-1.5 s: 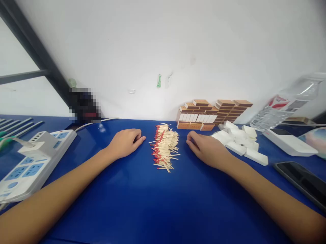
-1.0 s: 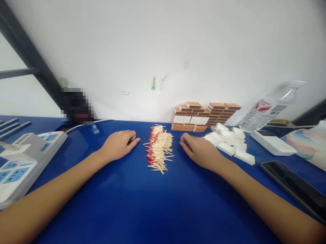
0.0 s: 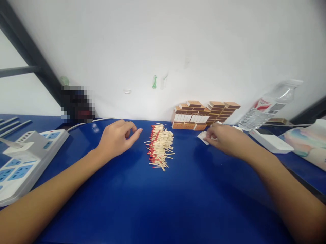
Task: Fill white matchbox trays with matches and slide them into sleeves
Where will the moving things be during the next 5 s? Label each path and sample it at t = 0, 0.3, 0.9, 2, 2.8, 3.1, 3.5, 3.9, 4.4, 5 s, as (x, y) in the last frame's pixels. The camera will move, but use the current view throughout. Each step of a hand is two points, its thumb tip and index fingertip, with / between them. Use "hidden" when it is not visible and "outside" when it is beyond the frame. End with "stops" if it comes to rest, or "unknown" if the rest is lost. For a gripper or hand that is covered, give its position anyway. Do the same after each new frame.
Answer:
white matchbox tray: hidden (195, 134) (166, 177) (170, 187) (164, 181) (164, 185) (165, 183) (166, 171) stops
empty white matchbox tray: (203, 137) (182, 133) (178, 135) (198, 134) stops
red-tipped match: hidden hidden hidden (173, 173) (164, 177) (163, 183) (164, 182) (166, 171) hidden hidden
red-tipped match: hidden hidden hidden hidden hidden hidden (162, 164) (168, 159) (164, 170) hidden
left hand: (140, 130)/(133, 134) (153, 151)/(151, 147) (165, 187)/(160, 168) (164, 197)/(158, 183) (158, 192)/(151, 180) (157, 195)/(149, 184) (157, 192)/(151, 183) (160, 179)/(158, 168) stops
right hand: (208, 135)/(210, 139) (197, 135)/(202, 139) (170, 183)/(178, 184) (205, 126)/(209, 126) (171, 175)/(176, 178) (162, 164)/(170, 163) (167, 163)/(171, 166) (172, 161)/(176, 164) (169, 171)/(173, 175) (169, 170)/(173, 175)

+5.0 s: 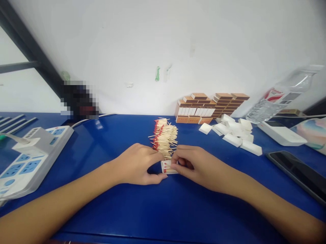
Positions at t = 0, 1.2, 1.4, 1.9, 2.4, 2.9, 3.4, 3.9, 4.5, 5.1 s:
white matchbox tray: (170, 167) (172, 167) (169, 158) (175, 181) (171, 163) (172, 167) (172, 166) (173, 185) (171, 176) (172, 170)
red-tipped match: hidden (167, 151) (167, 156) (174, 178) hidden hidden hidden hidden hidden hidden
red-tipped match: hidden hidden hidden hidden hidden (174, 150) (173, 166) hidden hidden hidden
small bunch of red-tipped matches: hidden hidden hidden hidden hidden hidden hidden (166, 159) (171, 157) (172, 156)
left hand: (164, 175)/(163, 163) (166, 175)/(165, 162) (165, 166)/(163, 157) (167, 187)/(164, 176) (166, 171)/(163, 160) (167, 175)/(164, 164) (167, 173)/(166, 162) (165, 192)/(160, 181) (164, 184)/(161, 174) (166, 178)/(160, 168)
right hand: (174, 165)/(178, 170) (173, 150)/(168, 150) (170, 154)/(171, 156) (177, 153)/(175, 153) (179, 154)/(182, 157) (180, 149)/(182, 152) (179, 164)/(182, 167) (170, 159)/(171, 159) (177, 156)/(184, 158) (179, 155)/(186, 159)

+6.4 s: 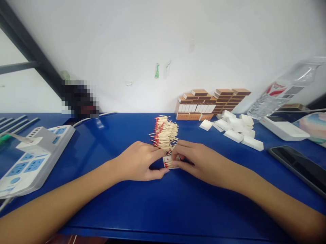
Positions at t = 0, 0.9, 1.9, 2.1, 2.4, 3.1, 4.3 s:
red-tipped match: hidden (174, 151) (183, 149) (184, 148) (188, 140) (173, 158) hidden
right hand: (173, 163)/(177, 165) (180, 149)/(184, 153) (188, 148)/(191, 152) (189, 147)/(192, 151) (194, 140)/(198, 144) (179, 157)/(180, 158) (173, 159)/(174, 163)

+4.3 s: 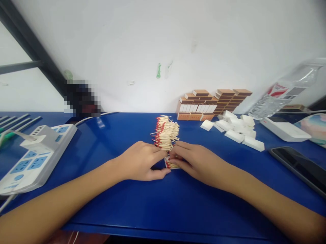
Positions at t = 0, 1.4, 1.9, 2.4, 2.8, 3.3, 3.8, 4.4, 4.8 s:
right hand: (174, 159)/(175, 163) (178, 158)/(179, 161) (177, 159)/(176, 162) (178, 161)/(179, 165) (179, 162)/(179, 166) (180, 164)/(178, 168) (180, 165)/(178, 171) (181, 166)/(183, 172) (181, 164)/(181, 170)

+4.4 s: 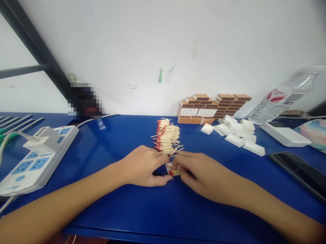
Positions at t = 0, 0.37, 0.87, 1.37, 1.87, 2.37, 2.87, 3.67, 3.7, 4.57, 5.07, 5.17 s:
red-tipped match: hidden hidden hidden hidden hidden hidden hidden (176, 153) (176, 153) (183, 149) (175, 164) (174, 166)
right hand: (182, 170)/(184, 176) (182, 168)/(182, 173) (182, 164)/(182, 171) (178, 170)/(175, 175) (178, 167)/(182, 170) (178, 168)/(180, 169) (179, 165)/(180, 171) (183, 150)/(185, 152) (183, 150)/(185, 151) (187, 148)/(190, 152) (179, 164)/(182, 168) (179, 165)/(181, 169)

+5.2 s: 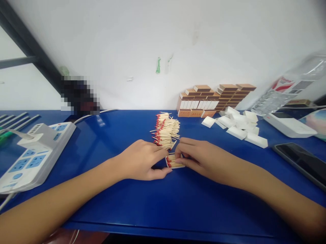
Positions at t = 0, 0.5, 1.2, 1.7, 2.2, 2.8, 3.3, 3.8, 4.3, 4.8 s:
white matchbox tray: (175, 161) (175, 163) (175, 162) (174, 161) (175, 162) (177, 172) (175, 170) (174, 159) (177, 164) (175, 161)
red-tipped match: hidden hidden (177, 145) (178, 145) (173, 157) hidden hidden hidden hidden hidden
red-tipped match: hidden hidden hidden hidden hidden hidden hidden (177, 145) (178, 143) (175, 158)
left hand: (170, 168)/(163, 160) (170, 171)/(164, 161) (170, 170)/(164, 161) (169, 169)/(162, 160) (170, 170)/(163, 161) (169, 178)/(165, 171) (168, 176)/(164, 168) (168, 166)/(163, 158) (170, 173)/(166, 163) (170, 170)/(164, 161)
right hand: (179, 159)/(181, 163) (182, 150)/(185, 154) (180, 146)/(180, 146) (184, 144)/(187, 147) (178, 153)/(181, 158) (174, 156)/(169, 154) (177, 151)/(179, 152) (181, 152)/(187, 156) (177, 145)/(186, 145) (181, 154)/(185, 158)

